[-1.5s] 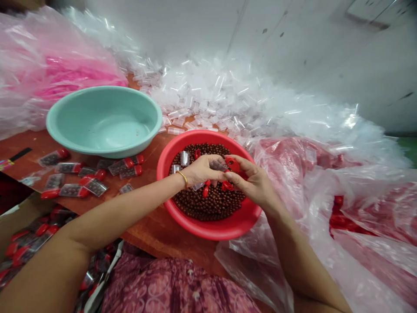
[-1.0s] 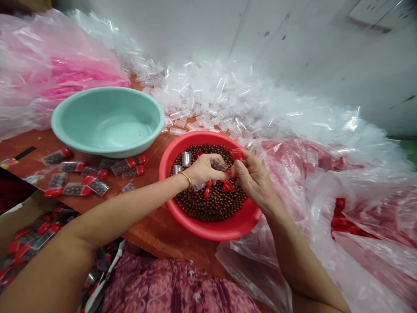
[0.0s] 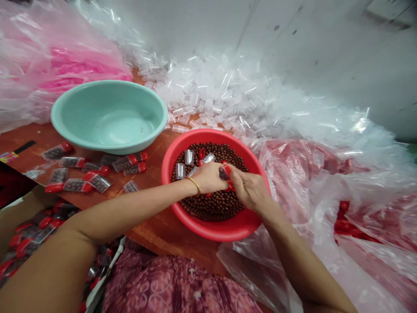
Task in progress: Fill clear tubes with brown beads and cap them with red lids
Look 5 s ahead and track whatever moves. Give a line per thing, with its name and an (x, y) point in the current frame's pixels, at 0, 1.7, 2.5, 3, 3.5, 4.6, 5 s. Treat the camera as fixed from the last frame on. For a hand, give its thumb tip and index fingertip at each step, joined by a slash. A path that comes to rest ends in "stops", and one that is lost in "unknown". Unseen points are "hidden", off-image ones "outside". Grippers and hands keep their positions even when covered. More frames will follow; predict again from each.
clear bead tube: (223, 174) hidden hidden (102, 193) hidden hidden hidden
red lid: (227, 170) hidden hidden (109, 187) hidden hidden hidden
clear bead tube: hidden hidden hidden (198, 173) (185, 173) (228, 181) (231, 173)
red lid: hidden hidden hidden (229, 177) (228, 174) (252, 155) (251, 157)

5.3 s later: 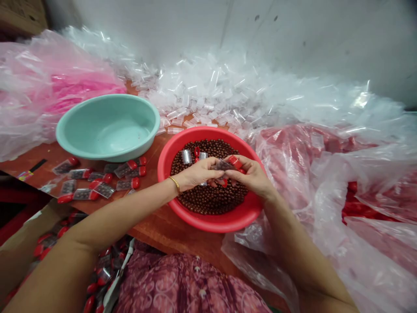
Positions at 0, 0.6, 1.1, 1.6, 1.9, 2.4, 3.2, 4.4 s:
clear bead tube: (223, 165) (221, 164) (221, 166) (220, 169) (216, 173) (215, 188) hidden hidden
red lid: (235, 162) (238, 164) (226, 159) (225, 163) (222, 170) (226, 188) hidden hidden
red lid: hidden hidden hidden hidden hidden hidden (227, 169) (244, 148)
left hand: (228, 175)/(227, 171) (227, 173)/(226, 169) (225, 173)/(222, 170) (225, 177)/(220, 173) (224, 181)/(220, 177) (223, 192)/(220, 187) (135, 174)/(136, 168) (226, 178)/(225, 180)
right hand: (225, 171)/(225, 162) (237, 161)/(235, 168) (230, 164)/(223, 153) (228, 175)/(221, 155) (228, 179)/(220, 160) (218, 154)/(207, 140) (228, 176)/(223, 175) (241, 152)/(236, 157)

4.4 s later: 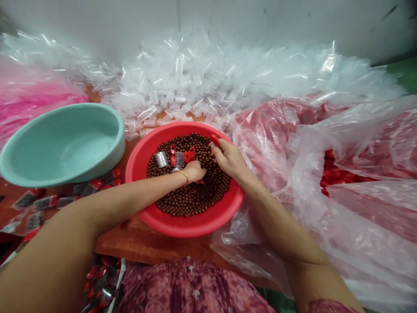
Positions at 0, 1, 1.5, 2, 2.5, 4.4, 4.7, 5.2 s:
clear bead tube: hidden (197, 168) (197, 169) (193, 161) (191, 160) (112, 180) hidden hidden
red lid: (214, 140) (207, 150) (197, 154) (206, 153) (205, 150) (118, 174) (109, 181) hidden
red lid: hidden hidden hidden hidden hidden (185, 178) (187, 175) (199, 148)
left hand: (207, 173)/(206, 176) (196, 172)/(199, 167) (197, 174)/(200, 169) (196, 170)/(196, 165) (192, 166)/(196, 161) (126, 183)/(120, 180) (115, 183)/(115, 176) (179, 187)/(179, 184)
right hand: (212, 145)/(209, 150) (207, 152)/(204, 160) (194, 149)/(196, 149) (193, 157)/(201, 151) (207, 156)/(200, 150) (189, 177)/(191, 177) (190, 182)/(192, 176) (198, 153)/(198, 156)

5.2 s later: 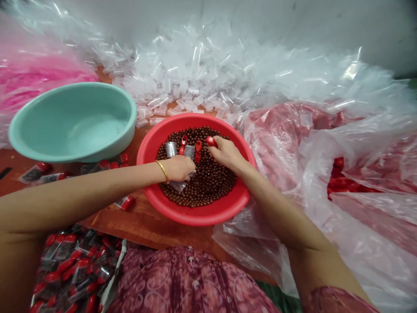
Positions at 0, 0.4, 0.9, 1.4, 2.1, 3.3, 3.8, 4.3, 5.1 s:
clear bead tube: (192, 172) (212, 161) (210, 149) (201, 144) (205, 152) (208, 150) (207, 147) (205, 147) (203, 151)
red lid: (211, 141) (226, 129) (226, 127) (207, 160) (214, 135) (224, 144) (212, 139) (215, 138) (210, 145)
left hand: (187, 178)/(186, 175) (216, 162)/(212, 163) (214, 157)/(215, 147) (205, 153)/(207, 145) (205, 163)/(206, 156) (214, 159)/(213, 152) (211, 155)/(212, 150) (210, 157)/(208, 151) (206, 160)/(204, 156)
right hand: (210, 145)/(209, 149) (220, 134)/(219, 133) (220, 131)/(222, 136) (212, 164)/(211, 166) (204, 141)/(213, 148) (212, 147)/(220, 149) (213, 143)/(214, 149) (217, 144)/(212, 137) (218, 155)/(205, 144)

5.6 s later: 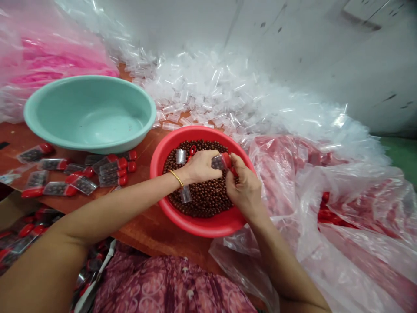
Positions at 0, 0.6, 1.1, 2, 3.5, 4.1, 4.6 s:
clear bead tube: (218, 163) (217, 168) (216, 186) hidden hidden hidden hidden
red lid: (227, 160) (223, 166) (222, 186) hidden hidden hidden hidden
clear bead tube: (186, 194) (186, 194) (186, 194) (186, 194) (216, 166) (219, 169) (219, 171)
red lid: hidden hidden (199, 156) (199, 157) (236, 153) (232, 161) (236, 164)
left hand: (217, 172)/(214, 168) (218, 180)/(216, 176) (212, 192)/(214, 188) unknown
right hand: (230, 171)/(225, 153) (229, 167)/(219, 160) (230, 147)/(214, 146) (200, 160)/(204, 162) (230, 158)/(227, 154) (227, 165)/(224, 161) (228, 171)/(227, 163)

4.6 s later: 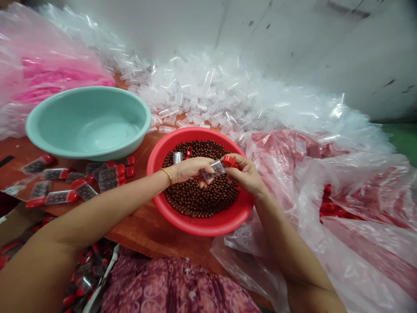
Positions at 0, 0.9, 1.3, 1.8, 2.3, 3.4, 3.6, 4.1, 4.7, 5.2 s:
clear bead tube: (214, 170) (213, 165) (212, 167) (216, 181) (173, 175) hidden hidden hidden hidden hidden
red lid: (229, 162) (221, 159) (218, 163) (223, 180) (177, 171) hidden hidden hidden hidden hidden
red lid: (189, 152) (189, 152) (189, 152) (189, 152) (189, 152) (189, 152) (189, 152) (185, 161) (192, 177) (212, 155)
red-capped tube of beads: (114, 205) (114, 205) (114, 205) (114, 205) (114, 205) (114, 205) (114, 205) (106, 235) stops
left hand: (213, 173)/(217, 174) (218, 174)/(217, 169) (213, 176)/(210, 174) (213, 190)/(215, 185) (182, 180)/(176, 175) (129, 203)/(125, 181) (145, 178)/(145, 162) (100, 216)/(101, 205) (189, 160)/(178, 159) (190, 161)/(190, 162)
right hand: (223, 169)/(222, 162) (224, 164)/(216, 156) (221, 172)/(213, 159) (225, 144)/(205, 144) (226, 144)/(207, 152) (211, 150)/(202, 163) (208, 157)/(201, 165) (184, 152)/(190, 151) (197, 183)/(195, 183) (212, 160)/(211, 152)

